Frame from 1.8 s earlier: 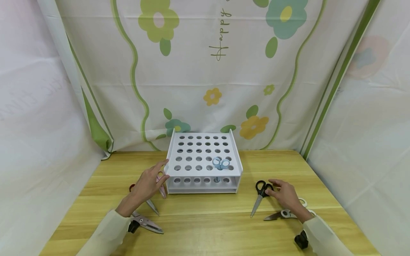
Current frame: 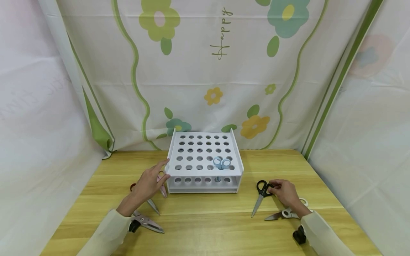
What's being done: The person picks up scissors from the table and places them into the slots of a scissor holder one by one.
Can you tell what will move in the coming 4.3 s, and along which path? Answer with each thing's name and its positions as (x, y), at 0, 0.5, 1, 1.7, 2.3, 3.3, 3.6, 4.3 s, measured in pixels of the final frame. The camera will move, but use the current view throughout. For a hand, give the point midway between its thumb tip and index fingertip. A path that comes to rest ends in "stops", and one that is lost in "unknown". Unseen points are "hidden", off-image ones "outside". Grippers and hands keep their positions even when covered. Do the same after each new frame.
black-handled scissors: (262, 195) (262, 194) (262, 195) (262, 196) (263, 196) (265, 191) (266, 188) (267, 177)
right hand: (270, 188) (270, 188) (272, 188) (272, 189) (273, 188) (276, 180) (277, 177) (279, 165)

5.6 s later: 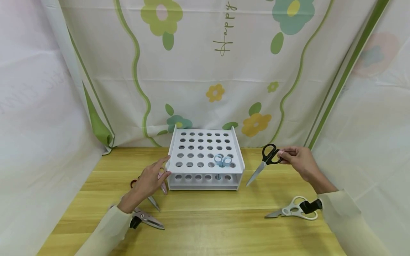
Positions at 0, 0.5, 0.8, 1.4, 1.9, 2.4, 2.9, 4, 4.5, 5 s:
black-handled scissors: (265, 162) (263, 154) (263, 150) (263, 143) (261, 140) (256, 139) (251, 140) (243, 141) (240, 142) (236, 144)
right hand: (281, 153) (281, 145) (281, 141) (281, 135) (281, 134) (275, 133) (270, 133) (261, 134) (256, 134) (250, 134)

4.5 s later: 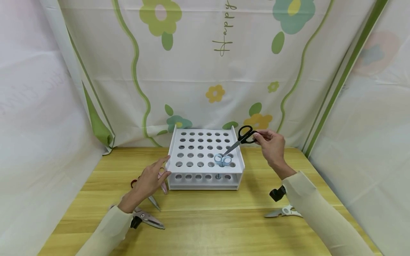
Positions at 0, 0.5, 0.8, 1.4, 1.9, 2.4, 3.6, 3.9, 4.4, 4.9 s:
black-handled scissors: (240, 142) (236, 144) (233, 145) (229, 147) (227, 148) (225, 150) (223, 153) stops
right hand: (256, 133) (250, 134) (247, 134) (241, 137) (238, 139) (234, 141) (230, 144) stops

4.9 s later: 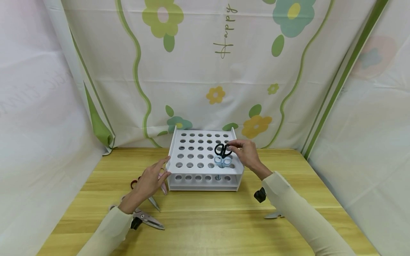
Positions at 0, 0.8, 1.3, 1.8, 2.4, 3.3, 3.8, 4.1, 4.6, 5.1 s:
right hand: (228, 147) (227, 147) (227, 147) (228, 148) (236, 148) (247, 154) (257, 158) (261, 161) (270, 168) (279, 173)

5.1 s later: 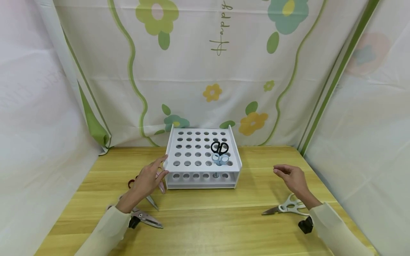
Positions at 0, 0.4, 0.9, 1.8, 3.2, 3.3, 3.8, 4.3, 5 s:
right hand: (276, 170) (281, 174) (287, 179) (294, 185) (309, 197) (308, 198) (306, 203) (303, 208) (304, 211)

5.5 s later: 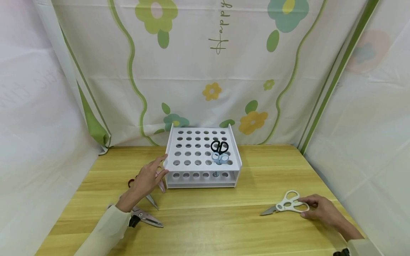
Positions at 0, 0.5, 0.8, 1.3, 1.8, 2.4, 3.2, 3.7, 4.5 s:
white-handled kitchen scissors: (282, 206) (279, 203) (278, 202) (278, 201) (276, 198) (276, 197) (277, 194) (276, 189) (273, 184)
right hand: (301, 209) (301, 208) (301, 208) (301, 210) (302, 209) (301, 207) (302, 201) (302, 194) (299, 185)

